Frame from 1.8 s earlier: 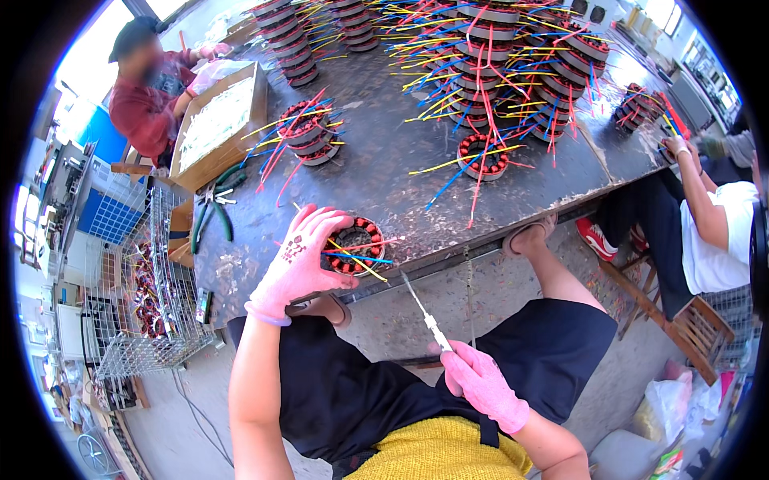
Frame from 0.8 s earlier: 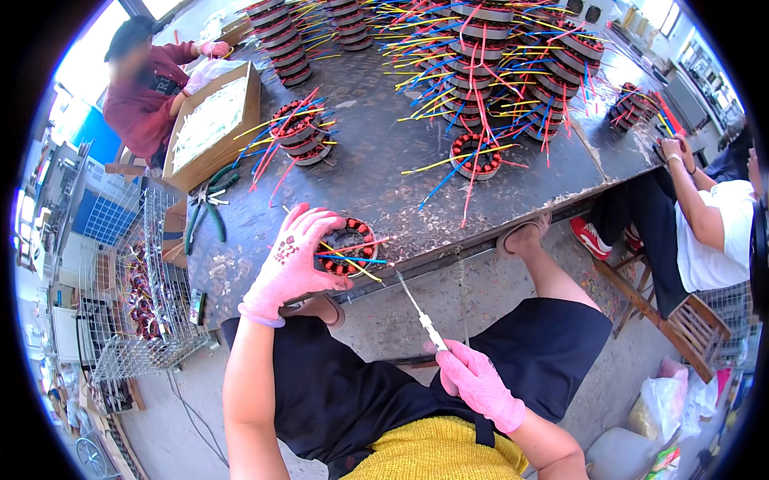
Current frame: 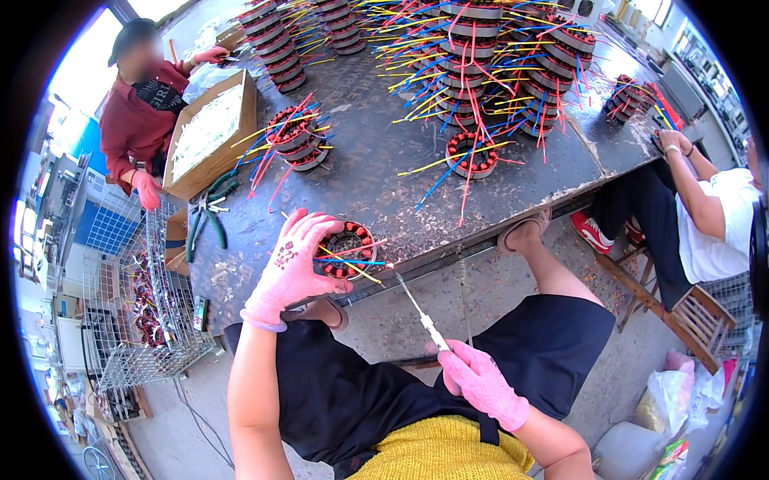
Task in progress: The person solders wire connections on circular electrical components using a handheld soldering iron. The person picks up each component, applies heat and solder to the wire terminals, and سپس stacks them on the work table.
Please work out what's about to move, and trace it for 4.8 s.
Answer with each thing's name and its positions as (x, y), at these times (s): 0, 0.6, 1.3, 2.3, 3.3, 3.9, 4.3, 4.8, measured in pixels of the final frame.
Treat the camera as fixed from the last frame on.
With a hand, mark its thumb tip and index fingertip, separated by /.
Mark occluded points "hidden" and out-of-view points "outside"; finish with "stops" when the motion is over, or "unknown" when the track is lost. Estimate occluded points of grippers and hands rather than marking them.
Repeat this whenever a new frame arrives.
soldering torch with white handle: (434, 334) (433, 332) (433, 333) (463, 327) (501, 317) (504, 301) stops
ring stator with coloured wires: (345, 250) hidden hidden (341, 245) (294, 185) (284, 118) stops
right hand: (442, 357)/(428, 350) (442, 355)/(427, 351) (442, 355)/(426, 350) (471, 351)/(452, 343) (509, 341)/(493, 339) (511, 324)/(509, 348) stops

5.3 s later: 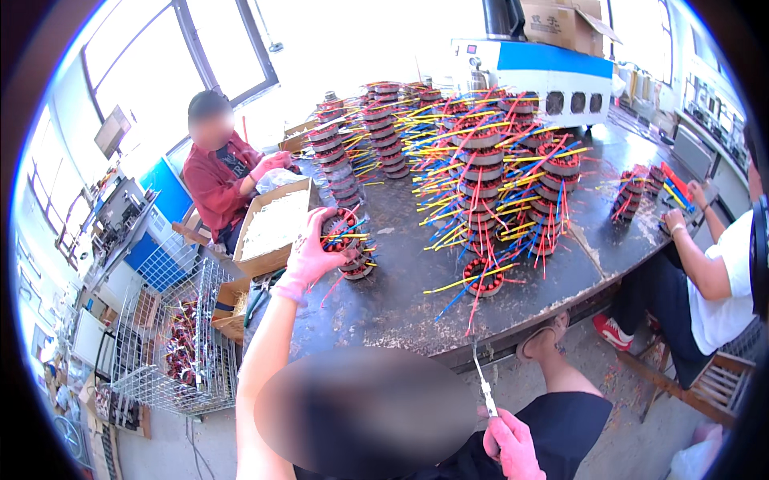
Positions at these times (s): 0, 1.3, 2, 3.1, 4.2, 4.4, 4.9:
soldering torch with white handle: (489, 400) (453, 432) (452, 431) (451, 431) (482, 408) (480, 399) (478, 397)
ring stator with coloured wires: (340, 230) (368, 309) (366, 309) (367, 309) (331, 237) (341, 233) (344, 234)
left hand: (351, 256)/(332, 212) (352, 339)/(370, 304) (351, 337)/(369, 305) (353, 337)/(369, 305) (343, 262)/(326, 218) (342, 250)/(331, 214) (348, 253)/(337, 219)
right hand: (492, 418)/(481, 418) (469, 452)/(440, 448) (468, 452)/(440, 444) (466, 452)/(440, 444) (492, 421)/(492, 447) (489, 413)/(489, 439) (488, 408)/(489, 436)

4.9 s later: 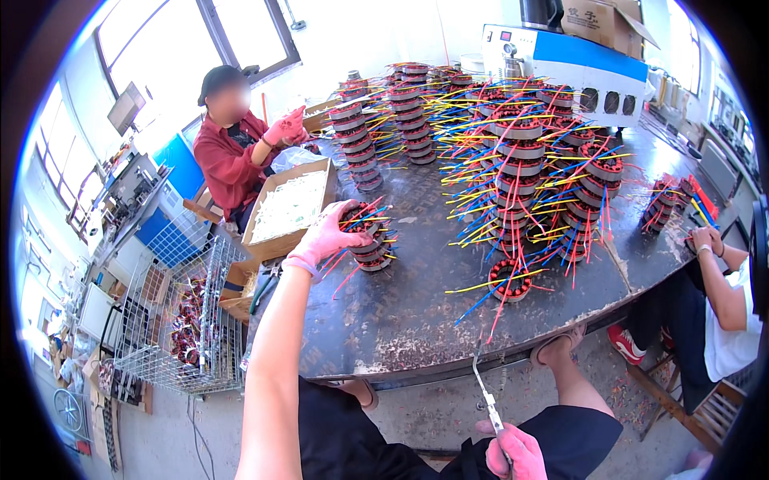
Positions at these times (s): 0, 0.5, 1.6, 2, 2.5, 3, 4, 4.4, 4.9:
soldering torch with white handle: (494, 413) (515, 411) (480, 422) (464, 421) (470, 422) (474, 424) (451, 425) (451, 427) (442, 428)
ring stator with coloured wires: (509, 281) (509, 281) (383, 331) (378, 341) (374, 341) (372, 336) (380, 337) stops
left hand: (365, 242)/(356, 204) (392, 249)/(383, 213) (390, 362)/(384, 304) (391, 369)/(396, 309) (398, 381)/(416, 332) (395, 397)/(424, 357) (398, 364)/(383, 309) (408, 362)/(387, 307) (381, 365)/(378, 308)
right hand: (504, 426)/(500, 455) (517, 430)/(505, 434) (484, 446)/(469, 438) (466, 442)/(455, 436) (470, 444)/(461, 435) (473, 444)/(464, 437) (453, 444)/(444, 440) (453, 445)/(443, 442) (446, 445)/(434, 443)

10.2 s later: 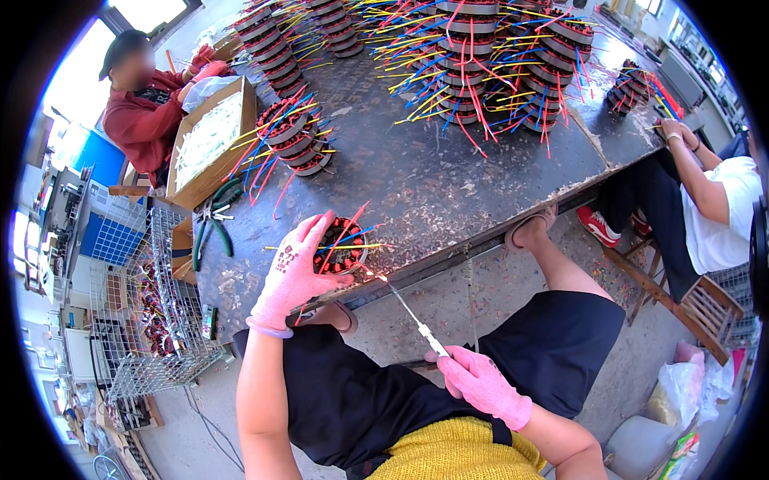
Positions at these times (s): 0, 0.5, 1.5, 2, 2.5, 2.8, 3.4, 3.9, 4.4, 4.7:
soldering torch with white handle: (433, 341) (433, 340) (439, 339) (464, 329) (451, 333) (436, 332) (429, 331) (444, 323) (454, 323) (453, 323)
ring stator with coloured wires: (338, 247) (339, 246) (340, 245) (352, 246) (345, 253) (344, 253) (320, 244) (337, 253) (349, 254) (350, 251)
right hand: (440, 362)/(429, 360) (441, 362)/(429, 360) (447, 358)/(434, 361) (471, 347)/(468, 360) (460, 353)/(445, 350) (440, 353)/(429, 356) (433, 350)/(431, 365) (451, 345)/(438, 347) (463, 339)/(468, 358) (463, 340)/(469, 361)

